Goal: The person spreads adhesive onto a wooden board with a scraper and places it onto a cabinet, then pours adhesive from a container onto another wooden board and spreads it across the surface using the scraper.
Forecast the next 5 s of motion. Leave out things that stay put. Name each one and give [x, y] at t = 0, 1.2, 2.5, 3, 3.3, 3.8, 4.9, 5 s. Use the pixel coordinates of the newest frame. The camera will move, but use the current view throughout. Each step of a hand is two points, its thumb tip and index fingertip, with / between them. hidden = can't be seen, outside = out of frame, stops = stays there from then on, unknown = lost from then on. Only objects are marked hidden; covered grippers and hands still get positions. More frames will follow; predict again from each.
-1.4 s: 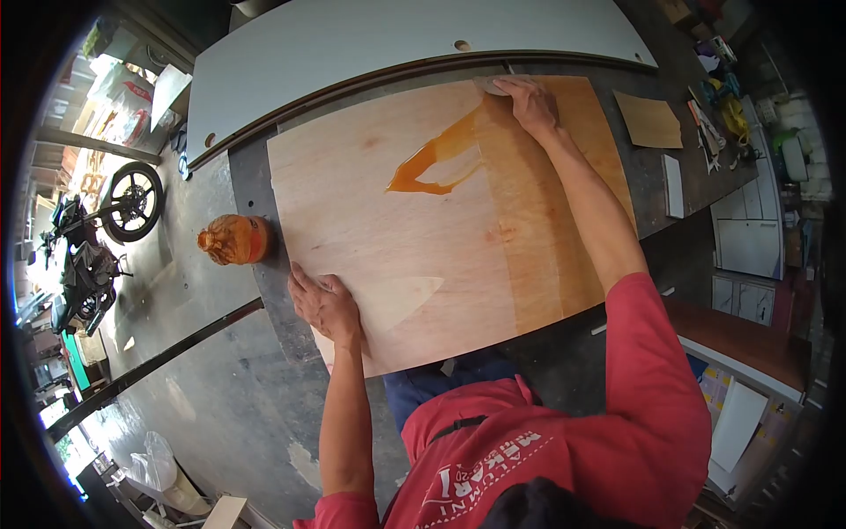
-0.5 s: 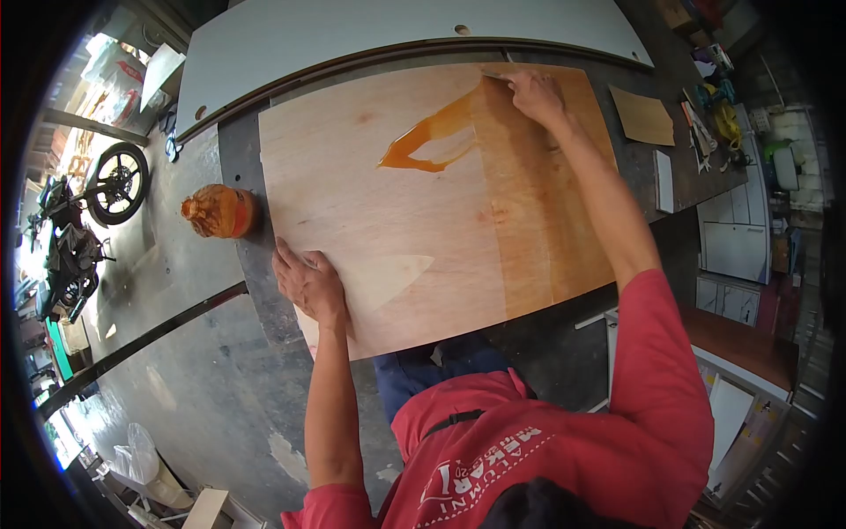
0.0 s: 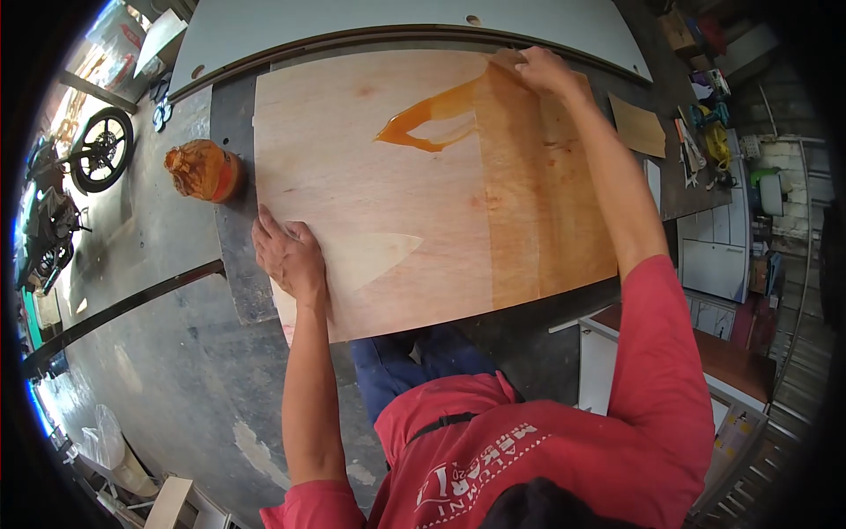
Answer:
flat adhesive scraper: [508, 61] [492, 355] [583, 241] [560, 257] [519, 351] [434, 101] [475, 115] [457, 80]
right hand: [526, 61]/[520, 59] [526, 347]/[509, 339] [585, 262]/[578, 245] [573, 274]/[563, 262] [535, 355]/[528, 347] [457, 109]/[440, 104] [506, 129]/[490, 112] [487, 89]/[469, 76]

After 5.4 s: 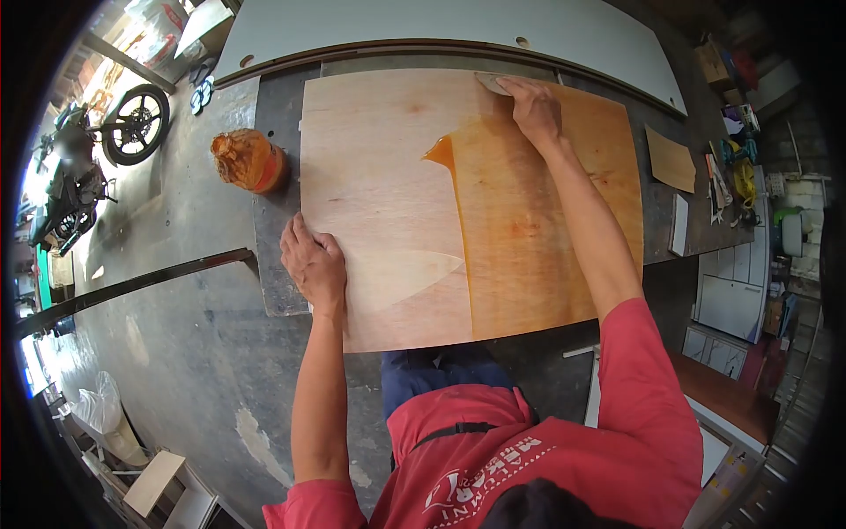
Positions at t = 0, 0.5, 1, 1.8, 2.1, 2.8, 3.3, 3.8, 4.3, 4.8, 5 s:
flat adhesive scraper: [496, 83] [487, 76] [515, 104] [521, 106] [529, 82] [475, 280] [549, 289] [593, 255] [503, 185] [581, 205] [517, 149]
right hand: [518, 91]/[501, 80] [510, 85]/[495, 75] [538, 108]/[520, 96] [541, 113]/[524, 101] [540, 91]/[535, 85] [500, 289]/[486, 280] [572, 302]/[565, 286] [590, 265]/[591, 257] [527, 182]/[509, 179] [581, 215]/[580, 213] [520, 150]/[519, 145]

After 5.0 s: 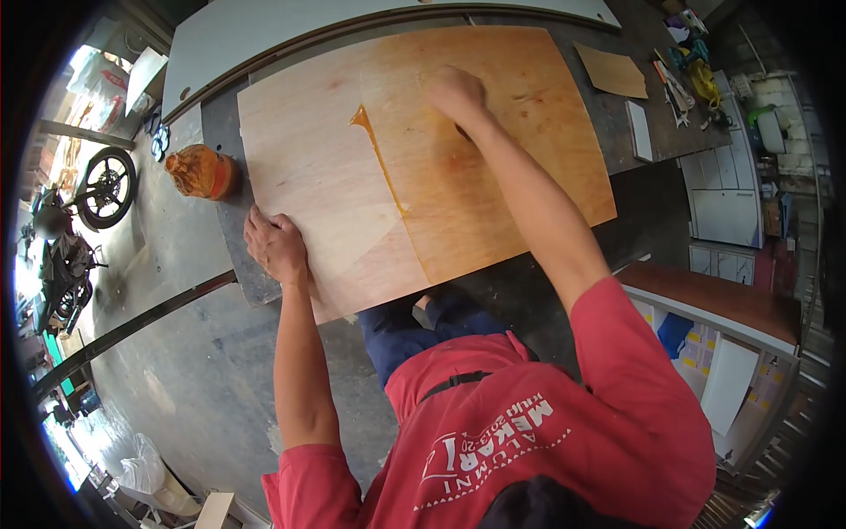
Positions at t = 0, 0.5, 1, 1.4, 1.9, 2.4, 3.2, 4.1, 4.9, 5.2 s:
flat adhesive scraper: [434, 90] [510, 208] [524, 250] [348, 187] [530, 136] [549, 260] [337, 105] [400, 223] [350, 56] [341, 52]
left hand: [273, 218]/[255, 207] [273, 219]/[255, 207] [273, 218]/[255, 208] [266, 224]/[243, 212] [253, 316]/[237, 303] [326, 388]/[322, 382] [298, 383]/[295, 372] [280, 368]/[278, 360] [315, 387]/[312, 382] [297, 376]/[293, 370]
right hand: [435, 89]/[435, 86] [535, 215]/[517, 210] [545, 252]/[536, 234] [345, 208]/[346, 192] [541, 140]/[527, 127] [572, 273]/[557, 262] [349, 117]/[348, 115] [421, 231]/[412, 210] [363, 57]/[353, 53] [355, 47]/[346, 44]

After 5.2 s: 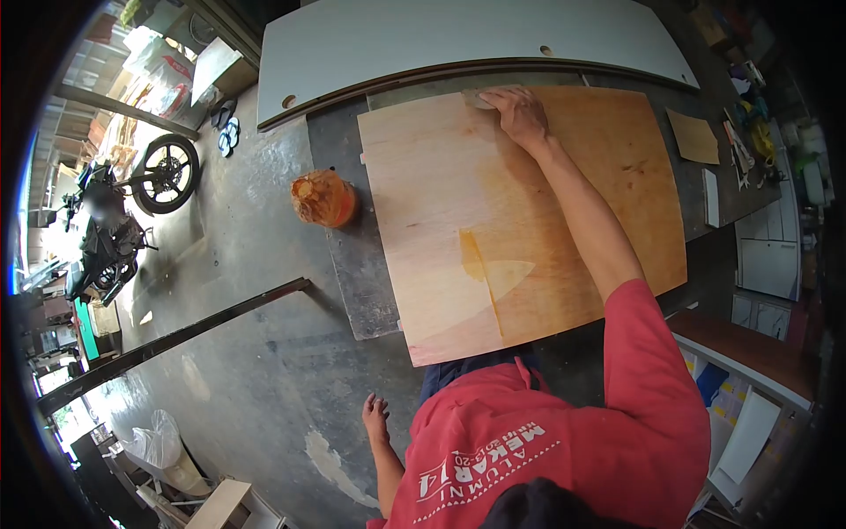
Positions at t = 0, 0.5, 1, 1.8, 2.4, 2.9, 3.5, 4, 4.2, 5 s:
flat adhesive scraper: [481, 99] [502, 115] [461, 104] [508, 362] [531, 347] [511, 297] [485, 335] [461, 245] [490, 311] [460, 149]
left hand: [379, 400]/[373, 393] [399, 418]/[394, 412] [393, 404]/[387, 397] [387, 415]/[386, 407] [397, 410]/[393, 401] [385, 409]/[382, 401] [385, 415]/[383, 409] [400, 414]/[397, 407] [399, 418]/[395, 411] [382, 417]/[378, 409]
right hand: [498, 98]/[485, 91] [519, 122]/[503, 111] [482, 117]/[476, 113] [522, 373]/[509, 365] [523, 361]/[520, 340] [517, 316]/[516, 310] [498, 344]/[489, 322] [486, 247]/[472, 237] [509, 319]/[494, 312] [483, 152]/[470, 145]

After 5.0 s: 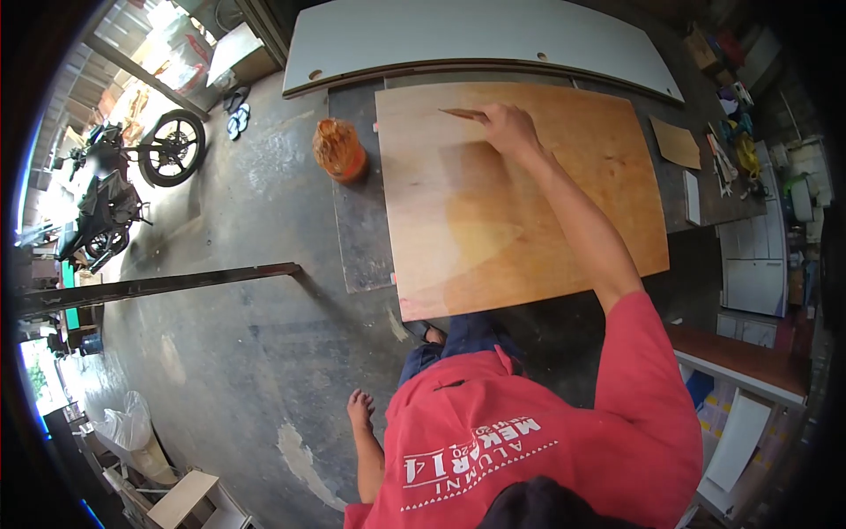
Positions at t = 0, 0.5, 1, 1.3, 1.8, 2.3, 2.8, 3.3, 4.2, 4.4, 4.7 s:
flat adhesive scraper: [464, 114] [507, 86] [552, 264] [474, 285] [454, 193] [424, 96] [456, 246] [486, 240] [449, 98] [445, 89] [454, 72]
left hand: [362, 394]/[359, 387] [384, 407]/[380, 402] [359, 382]/[355, 374] [350, 377]/[348, 367] [367, 409]/[364, 399] [378, 413]/[375, 406] [375, 389]/[372, 382] [363, 396]/[361, 390] [368, 385]/[364, 381] stops
right hand: [483, 116]/[472, 112] [506, 93]/[500, 88] [567, 277]/[558, 268] [464, 299]/[467, 292] [463, 200]/[463, 203] [440, 107]/[437, 107] [482, 254]/[465, 250] [499, 239]/[490, 231] [466, 99]/[454, 94] [460, 90]/[449, 86] [471, 75]/[459, 70]

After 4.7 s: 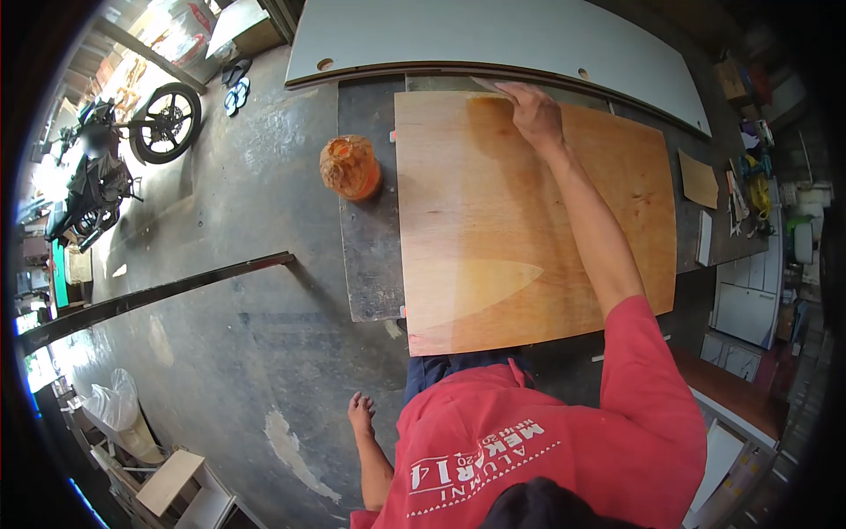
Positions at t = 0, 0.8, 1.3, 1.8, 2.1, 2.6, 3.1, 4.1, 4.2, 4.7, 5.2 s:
flat adhesive scraper: [493, 86] [461, 123] [472, 268] [511, 363] [473, 319] [455, 322] [465, 394] [491, 285] [458, 257] [370, 205] [383, 209]
left hand: [365, 397]/[360, 390] [368, 390]/[363, 383] [374, 395]/[370, 388] [361, 407]/[358, 398] [355, 396]/[352, 387] [376, 418]/[373, 411] [358, 404]/[354, 396] [333, 322]/[319, 300] [336, 283]/[312, 255] [353, 195]/[335, 139] [353, 196]/[343, 137]
right hand: [514, 94]/[499, 84] [477, 133]/[467, 125] [489, 282]/[474, 268] [521, 361]/[516, 347] [481, 307]/[475, 305] [481, 334]/[465, 322] [486, 398]/[472, 391] [511, 304]/[495, 290] [480, 282]/[459, 259] [368, 235]/[360, 201] [395, 197]/[397, 181]

